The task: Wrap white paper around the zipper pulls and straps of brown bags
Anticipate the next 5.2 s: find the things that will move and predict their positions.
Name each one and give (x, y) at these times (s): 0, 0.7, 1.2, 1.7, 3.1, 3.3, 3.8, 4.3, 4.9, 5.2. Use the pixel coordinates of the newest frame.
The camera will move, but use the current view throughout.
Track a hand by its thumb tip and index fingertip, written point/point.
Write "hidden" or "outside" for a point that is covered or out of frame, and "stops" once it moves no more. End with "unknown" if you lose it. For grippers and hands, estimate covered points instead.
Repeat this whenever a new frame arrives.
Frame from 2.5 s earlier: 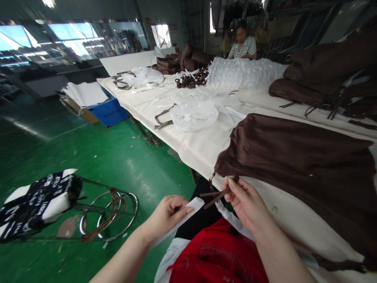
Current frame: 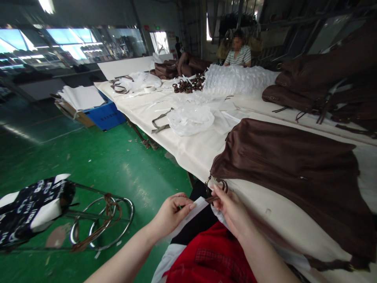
brown shoulder bag: (292, 167) (292, 169) (292, 169) (292, 163) (298, 158) (300, 159) (300, 164) stops
white paper strip: (184, 220) (178, 232) (179, 231) (182, 232) (209, 229) (208, 233) (192, 215) (199, 213) (196, 216) (216, 184)
left hand: (196, 205)/(192, 217) (200, 203)/(200, 211) (205, 204)/(205, 213) (200, 204)/(200, 214) (222, 190)/(218, 194) (220, 184)/(218, 190) (221, 189)/(216, 195) (216, 187)/(215, 189) (212, 181)/(210, 193) (214, 179)/(212, 192)
right hand: (214, 187)/(211, 188) (214, 188)/(209, 192) (209, 192)/(216, 203) (209, 198)/(218, 208) (225, 176)/(219, 180) (228, 175)/(218, 175) (231, 174)/(224, 164) (215, 175)/(213, 185) (217, 179)/(215, 191) (222, 183)/(220, 190)

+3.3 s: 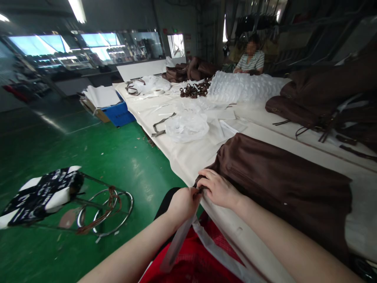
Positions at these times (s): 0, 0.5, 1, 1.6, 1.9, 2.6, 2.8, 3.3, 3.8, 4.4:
white paper strip: (178, 240) (166, 222) (173, 220) (170, 223) (196, 195) (194, 194) (194, 193) (196, 193) (194, 195) (178, 215)
left hand: (200, 195)/(198, 200) (198, 200)/(194, 206) (192, 199)/(194, 199) (191, 192)/(188, 203) (194, 190)/(191, 202) (191, 192)/(190, 203) (192, 192)/(192, 202) (195, 190)/(196, 198) (193, 192)/(195, 195) (193, 190)/(193, 200)
right hand: (208, 188)/(198, 186) (212, 187)/(206, 176) (195, 187)/(194, 195) (197, 190)/(195, 201) (202, 194)/(199, 201) (200, 195)/(197, 194) (200, 194)/(197, 195) (201, 193)/(199, 197) (198, 193)/(196, 201) (199, 192)/(196, 199)

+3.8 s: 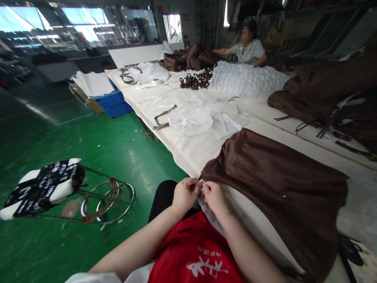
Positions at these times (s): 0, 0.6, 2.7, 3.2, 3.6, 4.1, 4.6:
brown shoulder bag: (277, 179) (277, 178) hidden (277, 178) (275, 176) (271, 175) (269, 178)
white paper strip: (200, 187) (186, 205) hidden (180, 215) (176, 217) (173, 222) (174, 229)

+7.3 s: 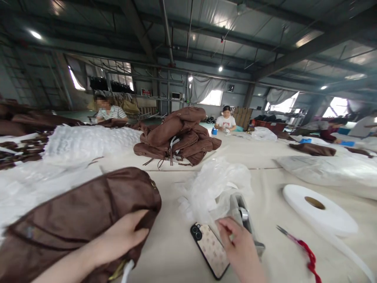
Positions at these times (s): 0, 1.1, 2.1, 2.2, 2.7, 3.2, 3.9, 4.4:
brown shoulder bag: (82, 220) (86, 257) (82, 258) (83, 256) (91, 255) (84, 256) (50, 272) (56, 270)
white paper strip: (127, 270) outside outside outside outside outside outside hidden
white paper strip: hidden (169, 276) hidden hidden outside outside outside outside
left hand: (151, 233)/(159, 224) outside outside outside outside outside outside outside
right hand: (219, 226)/(215, 229) (167, 274)/(171, 278) outside outside outside outside outside outside

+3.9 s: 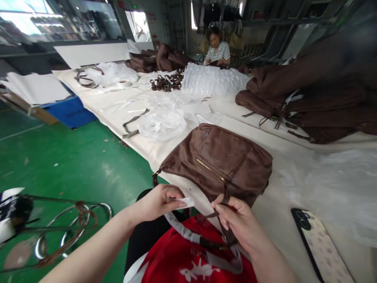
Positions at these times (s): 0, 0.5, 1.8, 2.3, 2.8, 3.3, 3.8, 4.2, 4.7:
white paper strip: (184, 203) (182, 212) (174, 213) (175, 215) (194, 196) (196, 197) (195, 201) (195, 200) (182, 197)
left hand: (185, 205)/(183, 209) (183, 217)/(182, 219) (195, 200)/(182, 211) (205, 192)/(190, 198) (218, 183)/(208, 189) (218, 179)/(217, 185) (219, 180)/(214, 186) (219, 180)/(216, 186) (219, 182)/(218, 185)
right hand: (216, 207)/(212, 206) (220, 195)/(220, 192) (213, 187)/(206, 193) (228, 187)/(224, 177) (228, 187)/(224, 179) (224, 185)/(220, 189) (220, 184)/(217, 190) stops

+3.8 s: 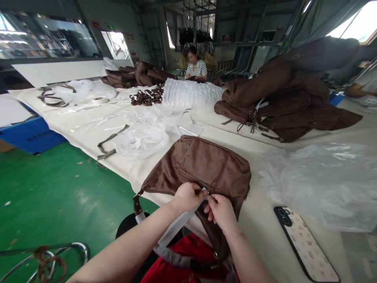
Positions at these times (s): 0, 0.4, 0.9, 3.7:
white paper strip: (181, 220) (182, 219) (167, 219) (175, 229)
left hand: (205, 192)/(201, 199) (205, 192)/(203, 199) (204, 195)/(204, 198) (200, 202)/(200, 210)
right hand: (206, 196)/(204, 203) (205, 195)/(202, 202) (206, 196)/(205, 203) (316, 256)/(308, 250)

